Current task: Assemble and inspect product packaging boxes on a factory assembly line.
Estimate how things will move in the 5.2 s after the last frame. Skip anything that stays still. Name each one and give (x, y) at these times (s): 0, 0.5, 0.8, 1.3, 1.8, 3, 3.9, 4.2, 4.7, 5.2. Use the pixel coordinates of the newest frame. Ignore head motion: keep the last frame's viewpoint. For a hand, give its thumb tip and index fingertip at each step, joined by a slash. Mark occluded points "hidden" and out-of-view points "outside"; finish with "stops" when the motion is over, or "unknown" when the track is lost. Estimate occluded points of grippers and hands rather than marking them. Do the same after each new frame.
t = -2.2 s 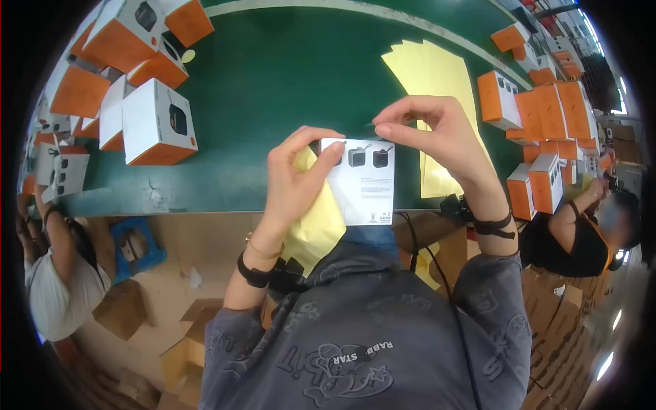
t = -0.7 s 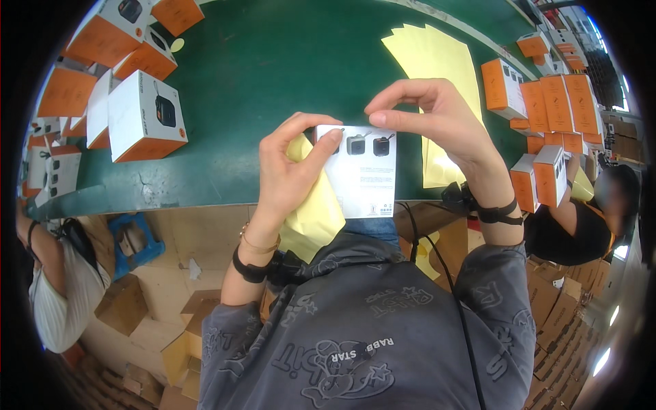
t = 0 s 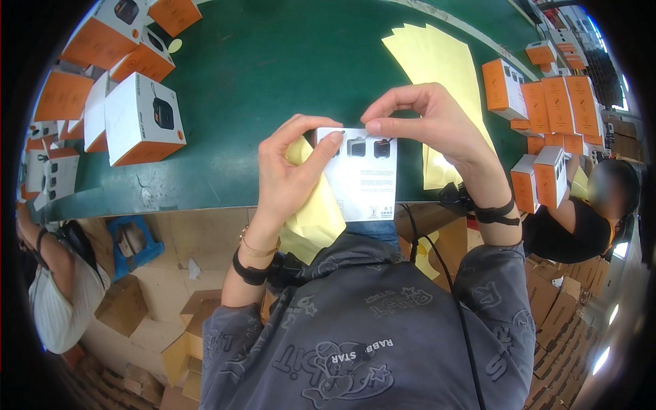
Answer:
white and orange product box: (363, 175) (362, 175) (362, 175) (365, 176) (362, 177) (377, 194) outside (593, 101) stops
yellow sticker backing sheet: (315, 217) (314, 218) (314, 218) (315, 219) (314, 219) (306, 254) (294, 249) (305, 194) (342, 199) (325, 205)
right hand: (372, 132)/(368, 125) (371, 133)/(367, 123) (366, 136)/(365, 122) (385, 121)/(389, 88) (371, 145)/(363, 131) (373, 167)/(376, 139) outside (338, 212)/(320, 174) (373, 186)/(363, 148) (369, 198)/(372, 164)

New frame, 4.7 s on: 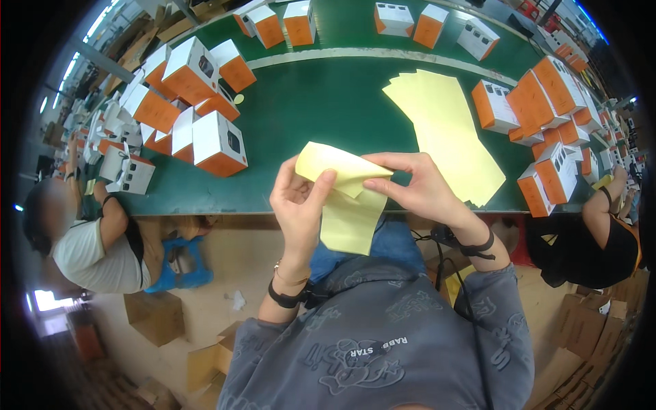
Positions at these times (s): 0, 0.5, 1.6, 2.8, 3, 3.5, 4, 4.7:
yellow sticker backing sheet: (346, 195) (333, 195) (345, 187) (358, 226) (355, 219) (353, 223) stops
left hand: (330, 170)/(319, 162) (337, 180)/(297, 150) (327, 183)/(296, 150) (349, 201)/(343, 190) (348, 198)/(343, 193) stops
right hand: (366, 184)/(359, 160) (363, 191)/(360, 165) (371, 191)/(369, 200) (362, 205)/(361, 194) (364, 202)/(365, 189) (368, 199)/(367, 190) (364, 204)/(362, 190) (363, 207)/(364, 194)

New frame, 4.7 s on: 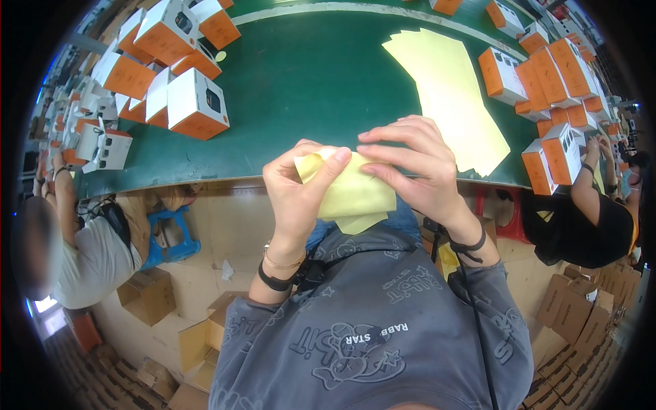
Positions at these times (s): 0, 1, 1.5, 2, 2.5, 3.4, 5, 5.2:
yellow sticker backing sheet: (353, 191) (364, 173) (365, 169) (372, 180) (368, 176) (370, 177) (366, 182) (369, 185)
left hand: (343, 154)/(341, 155) (343, 163)/(340, 149) (356, 177)/(356, 160) (358, 175)/(352, 164) (356, 174)/(353, 162) (353, 176)/(349, 165) (354, 175)/(352, 160) (351, 183)/(353, 168)
right hand: (365, 168)/(367, 154) (374, 158)/(369, 151) (371, 173)/(366, 165) (373, 164)/(367, 144) (371, 165)/(364, 150) (370, 160)/(363, 146) (371, 168)/(363, 167) (369, 173)/(363, 177)

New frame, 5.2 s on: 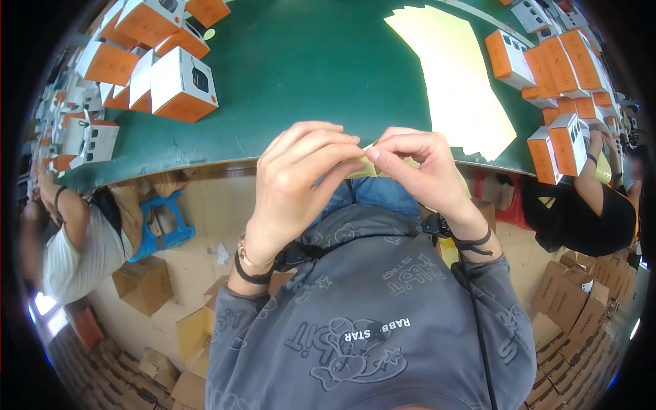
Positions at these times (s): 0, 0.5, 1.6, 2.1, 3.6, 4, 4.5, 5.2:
yellow sticker backing sheet: (371, 167) (400, 170) (368, 164) (515, 205) hidden hidden hidden hidden
clear round seal sticker: hidden hidden (360, 154) hidden (410, 137) (384, 104) (395, 7) hidden
left hand: (352, 165)/(354, 149) (349, 172)/(350, 161) (345, 163)/(345, 151) (361, 161)/(341, 146) (406, 138)/(400, 124) (372, 107)/(368, 88) (336, 69)/(330, 57) (332, 91)/(324, 78)
right hand: (371, 154)/(364, 159) (366, 161)/(364, 168) (367, 152)/(366, 152) (528, 254)/(525, 249) (439, 150)/(440, 114) (397, 107)/(400, 100) (404, 10)/(397, 4) outside

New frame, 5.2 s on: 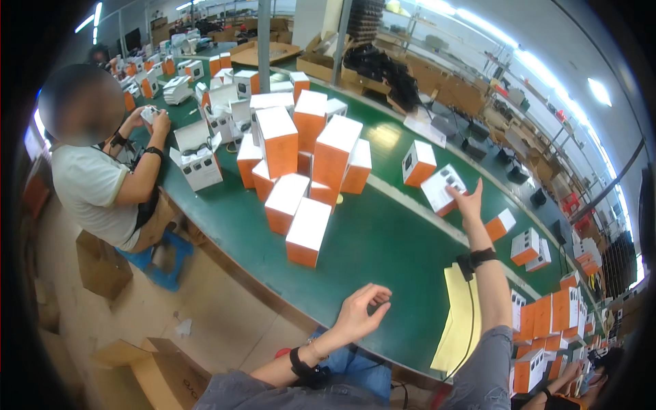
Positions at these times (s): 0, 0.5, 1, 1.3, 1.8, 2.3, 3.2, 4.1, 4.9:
white and orange product box: (443, 190) (406, 317) (402, 324) (408, 337) (408, 337) (405, 334) (402, 337) stops
clear round seal sticker: hidden hidden (439, 301) (424, 308) (422, 312) (432, 298) (409, 310) stops
left hand: (387, 303)/(388, 292) (394, 311)/(385, 276) (398, 307)/(398, 294) (407, 316)/(412, 300) (411, 315)/(415, 311) (402, 307)/(402, 285) (396, 307)/(397, 309) stops
right hand: (447, 188)/(478, 178) (423, 307)/(455, 268) (443, 309)/(441, 304) (434, 312)/(429, 306) (424, 319)/(434, 291) (437, 303)/(437, 297) (417, 315)/(415, 312) (411, 318)/(412, 313) (416, 323)/(416, 314)

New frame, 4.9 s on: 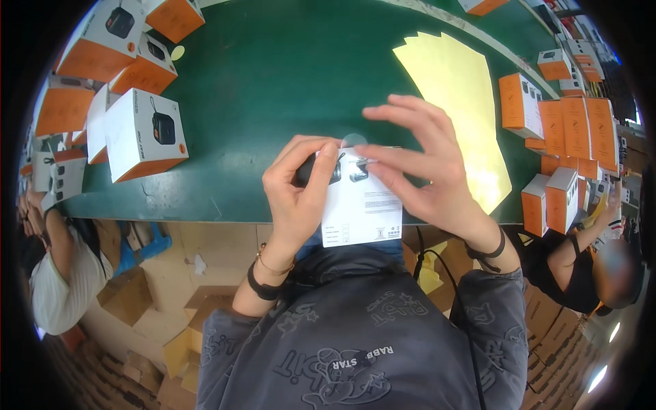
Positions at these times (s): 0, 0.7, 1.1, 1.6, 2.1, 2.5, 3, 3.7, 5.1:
white and orange product box: (361, 200) (340, 201) (356, 196) (359, 198) (455, 20) outside stops
yellow sticker backing sheet: hidden hidden hidden hidden hidden (468, 135) (468, 135) (469, 136) (386, 330)
left hand: (331, 146)/(338, 143) (301, 148)/(308, 150) (319, 146)/(317, 138) (320, 154)/(339, 155) (319, 152)/(314, 134) (327, 156)/(326, 153) (334, 153)/(332, 149) (321, 146)/(320, 142) (380, 236)/(386, 215)
right hand: (377, 166)/(370, 152) (340, 168)/(336, 154) (367, 165)/(372, 148) (361, 226)/(378, 154) (481, 19)/(464, 14) (454, 11)/(448, 9) (465, 136)/(485, 123) (469, 132)/(480, 135) (405, 230)/(418, 220)

